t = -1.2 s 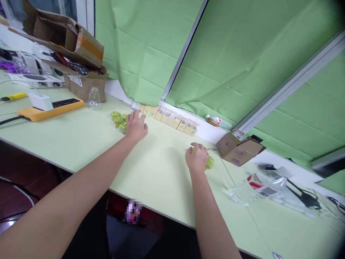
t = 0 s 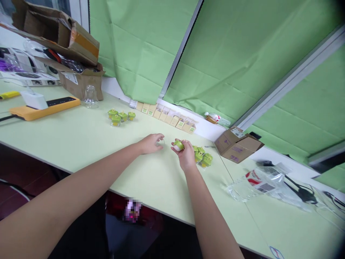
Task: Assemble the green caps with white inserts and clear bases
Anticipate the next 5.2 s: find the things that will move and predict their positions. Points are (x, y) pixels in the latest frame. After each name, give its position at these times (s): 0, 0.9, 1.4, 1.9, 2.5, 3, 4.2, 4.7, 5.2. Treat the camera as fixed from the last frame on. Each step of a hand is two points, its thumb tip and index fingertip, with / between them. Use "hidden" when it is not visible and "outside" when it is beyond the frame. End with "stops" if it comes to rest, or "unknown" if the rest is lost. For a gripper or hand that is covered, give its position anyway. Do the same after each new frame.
green plastic cap: (178, 145) (169, 147) (168, 147) (165, 148) (165, 147) (163, 144) (160, 141) (161, 138) (167, 145)
white plastic insert: (177, 148) (169, 151) (168, 151) (169, 151) (168, 151) (168, 147) (174, 144) (168, 149) (167, 149)
clear plastic base: (161, 142) (149, 136) stops
left hand: (163, 148)/(165, 138) (166, 152)/(175, 148) (165, 151)/(176, 149) (167, 151)/(178, 148) (170, 157)/(175, 147) (169, 153)/(171, 146) (167, 147)/(163, 140) (164, 144)/(165, 135) (165, 149)/(174, 143)
right hand: (180, 139)/(180, 142) (167, 146)/(166, 147) (165, 147)/(164, 148) (167, 148)/(166, 149) (167, 151)/(169, 153) (167, 146)/(167, 149) (171, 142)/(173, 145) (172, 144)/(170, 143) (169, 145)/(167, 143)

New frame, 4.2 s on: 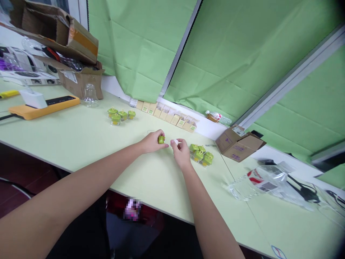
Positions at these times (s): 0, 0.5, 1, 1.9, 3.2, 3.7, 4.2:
green plastic cap: (161, 140) (162, 137) (168, 144) (163, 138) (163, 146) (162, 143) (161, 141)
white plastic insert: (175, 142) (168, 148) stops
left hand: (168, 146)/(164, 139) (165, 143)/(166, 134) (166, 147)/(175, 141) (166, 144)/(167, 135) (170, 147)/(174, 142) (169, 142)/(170, 143) (167, 140)/(168, 142)
right hand: (172, 141)/(174, 143) (172, 143)/(171, 142) (170, 143)/(168, 142) (180, 138)/(179, 140) (174, 139)/(173, 141) (172, 139)/(172, 141) (170, 141)/(170, 140)

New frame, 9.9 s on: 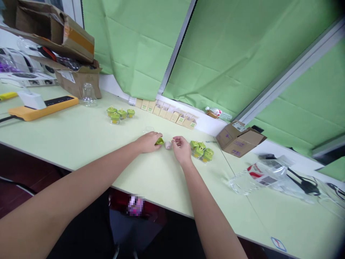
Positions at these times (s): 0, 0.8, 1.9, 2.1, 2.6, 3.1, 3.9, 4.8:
green plastic cap: (160, 141) (166, 142) (166, 143) (166, 143) (166, 142) (167, 139) (169, 140) (170, 139)
left hand: (161, 145)/(162, 140) (166, 144)/(174, 139) (164, 144)/(174, 140) (164, 144)/(174, 141) (165, 143)/(174, 138) (166, 142)/(173, 137) (170, 144)/(177, 138) (169, 139)/(166, 140)
right hand: (173, 140)/(173, 140) (170, 142)/(168, 141) (170, 142)/(167, 143) (170, 142)/(167, 144) (171, 139)/(167, 143) (170, 138)/(170, 138) stops

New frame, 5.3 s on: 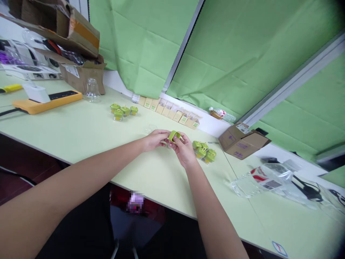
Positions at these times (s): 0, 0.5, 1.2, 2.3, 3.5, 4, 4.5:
green plastic cap: (174, 136) (169, 131) stops
white plastic insert: (169, 145) (170, 144) (173, 138) (170, 136) (171, 134) stops
left hand: (174, 136)/(175, 137) (168, 128)/(168, 132) (166, 127)/(165, 131) (168, 129)/(168, 132) (169, 129)/(169, 132) stops

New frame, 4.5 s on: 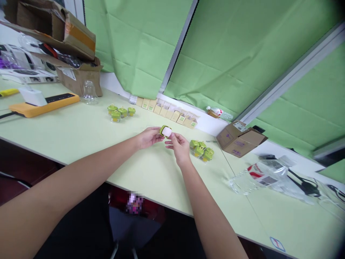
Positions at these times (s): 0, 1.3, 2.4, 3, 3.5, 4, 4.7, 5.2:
green plastic cap: (164, 130) (163, 132) (164, 133) (164, 134) (164, 133) (165, 137) stops
white plastic insert: (167, 132) (167, 135) (168, 135) (168, 137) (168, 136) (169, 139) stops
right hand: (172, 134)/(170, 135) (169, 136)/(170, 138) (171, 137)/(170, 139) (170, 140)/(170, 141) (169, 139)/(169, 139) (165, 138)/(172, 144) (166, 139)/(170, 139) (168, 138)/(171, 139)

